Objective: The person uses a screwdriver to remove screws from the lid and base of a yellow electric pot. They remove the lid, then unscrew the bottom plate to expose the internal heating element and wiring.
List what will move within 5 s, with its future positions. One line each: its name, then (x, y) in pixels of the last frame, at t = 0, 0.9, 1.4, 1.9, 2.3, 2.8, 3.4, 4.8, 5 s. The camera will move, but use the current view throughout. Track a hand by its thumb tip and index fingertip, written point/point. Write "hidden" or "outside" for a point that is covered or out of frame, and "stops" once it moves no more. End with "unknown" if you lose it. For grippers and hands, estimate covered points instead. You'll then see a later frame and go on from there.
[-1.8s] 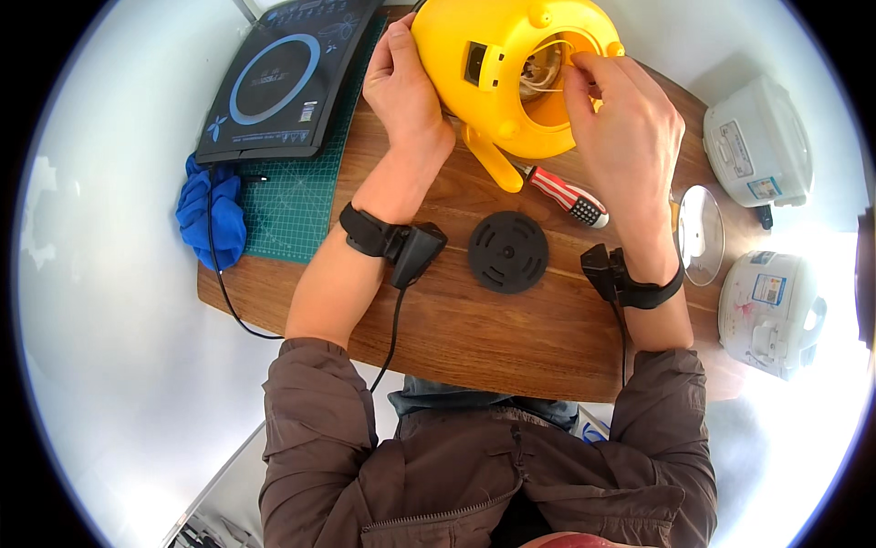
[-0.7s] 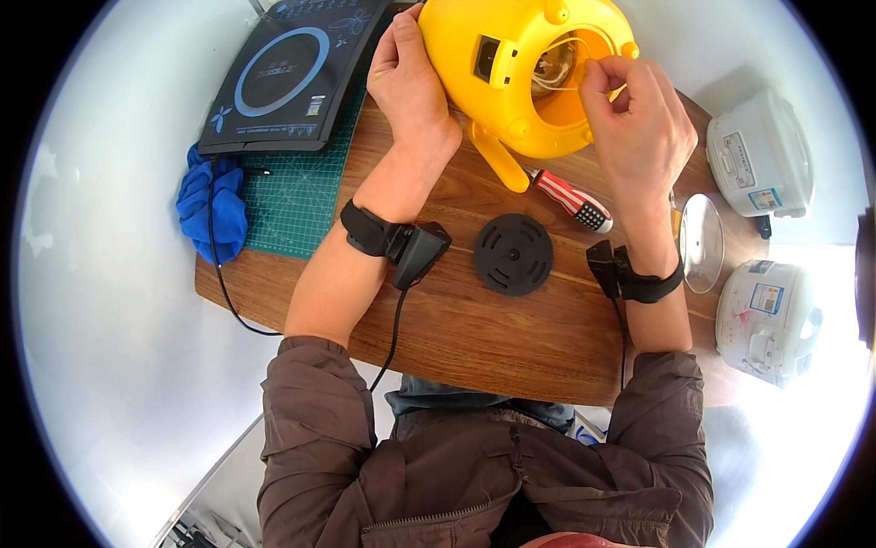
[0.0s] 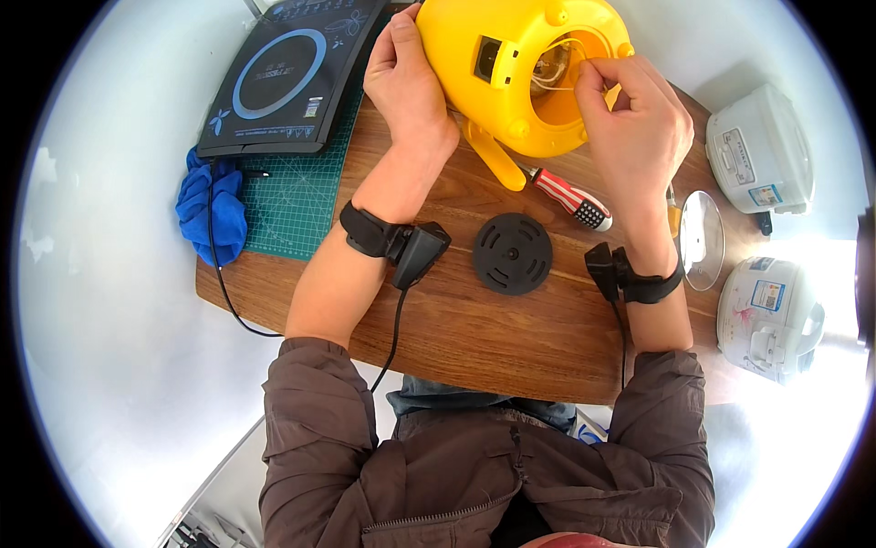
right hand: (588, 71)/(592, 74) (588, 81)/(598, 90) (581, 83)/(590, 90) (580, 83)/(591, 91) (579, 84)/(590, 90) (579, 84)/(591, 91) (577, 84)/(589, 90) (567, 76)/(566, 58) (564, 80)/(561, 63)

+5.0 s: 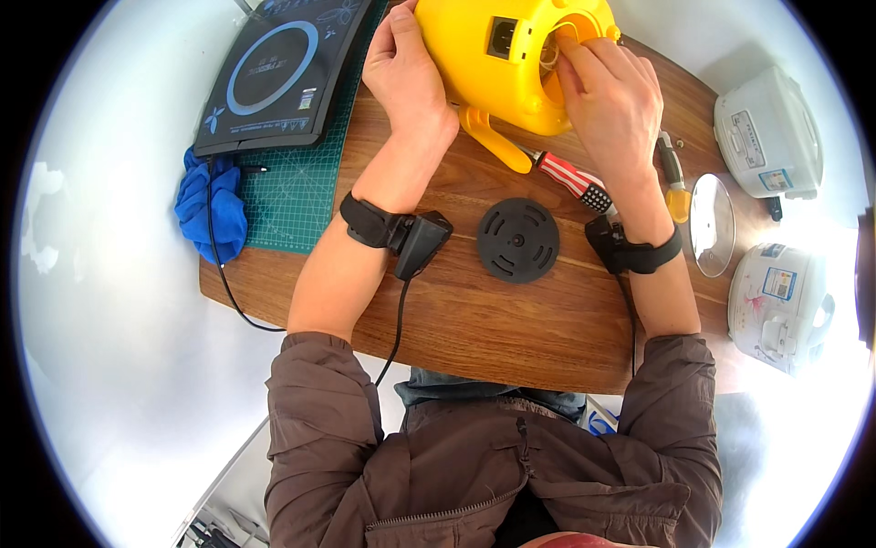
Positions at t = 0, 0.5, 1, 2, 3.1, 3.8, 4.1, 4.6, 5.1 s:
yellow electric pot: (515, 55) (514, 57) (508, 55) (516, 68) (516, 76) (492, 77) (492, 76) (503, 72) (506, 71)
left hand: (398, 10)/(419, 2) (401, 9)/(424, 1) (392, 20)/(418, 9) (405, 30)/(435, 20) (409, 34)/(435, 25) (418, 39)/(441, 24) (436, 50)/(455, 29) (459, 57)/(469, 28) (445, 50)/(469, 28)
right hand: (565, 59)/(561, 42) (566, 59)/(562, 42) (557, 60)/(553, 38) (583, 66)/outside (592, 66)/outside (569, 87)/outside (554, 83)/outside (584, 43)/outside (585, 35)/outside

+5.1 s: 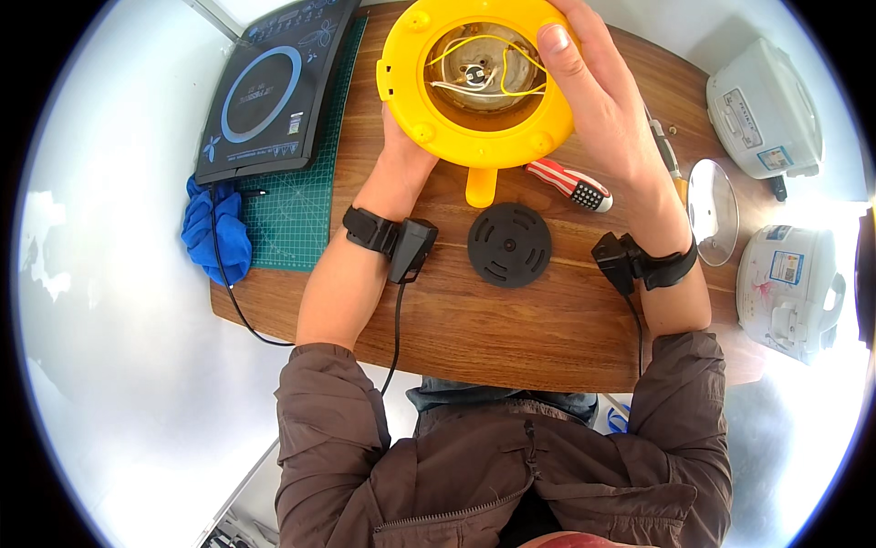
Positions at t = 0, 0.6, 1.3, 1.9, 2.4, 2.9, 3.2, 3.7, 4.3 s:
yellow electric pot: (478, 78) (479, 77) (460, 54) (473, 50) (522, 39) (534, 36) (561, 29) (558, 16) (562, 26)
left hand: (419, 63)/(442, 38) (423, 63)/(437, 35) (310, 4)/outside outside outside (565, 49)/(594, 48) (590, 59)/(623, 60) (580, 47)/(604, 38) (664, 241)/(696, 244)
right hand: (540, 32)/outside (560, 21)/outside (594, 1)/outside (550, 33)/(537, 3) (643, 16)/outside (638, 16)/(622, 8) (636, 13)/(630, 11) (652, 20)/(631, 16) (624, 10)/outside

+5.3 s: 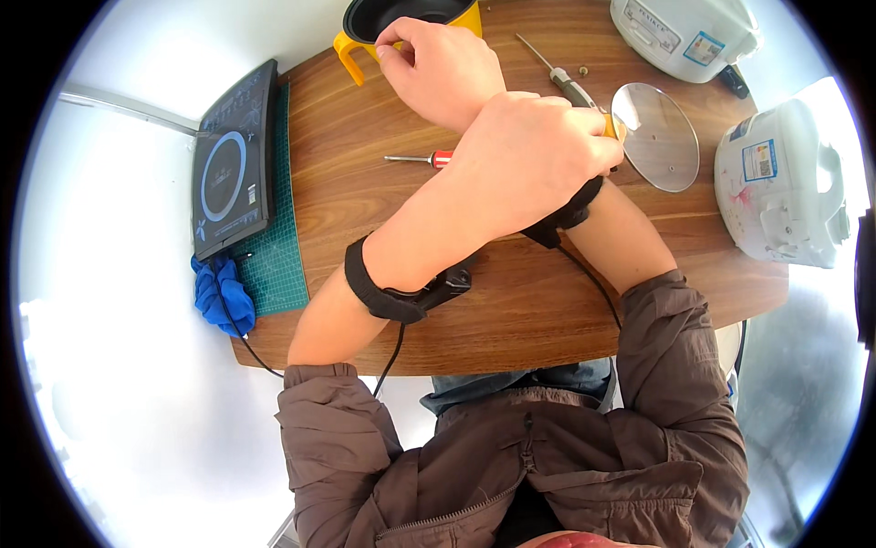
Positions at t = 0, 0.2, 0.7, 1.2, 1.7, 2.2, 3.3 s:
left hand: (587, 161)/(594, 155) (589, 160)/(598, 154) (585, 175)/(602, 165) (452, 68)/(481, 45) (379, 68)/(387, 53) (488, 85)/(503, 84) (566, 177)/(567, 152)
right hand: (388, 52)/(390, 49) (386, 53)/(390, 50) (390, 61)/(393, 63) (409, 25)/(398, 29) (365, 254)/(333, 244) (325, 215)/(321, 205) (345, 184)/(352, 178)

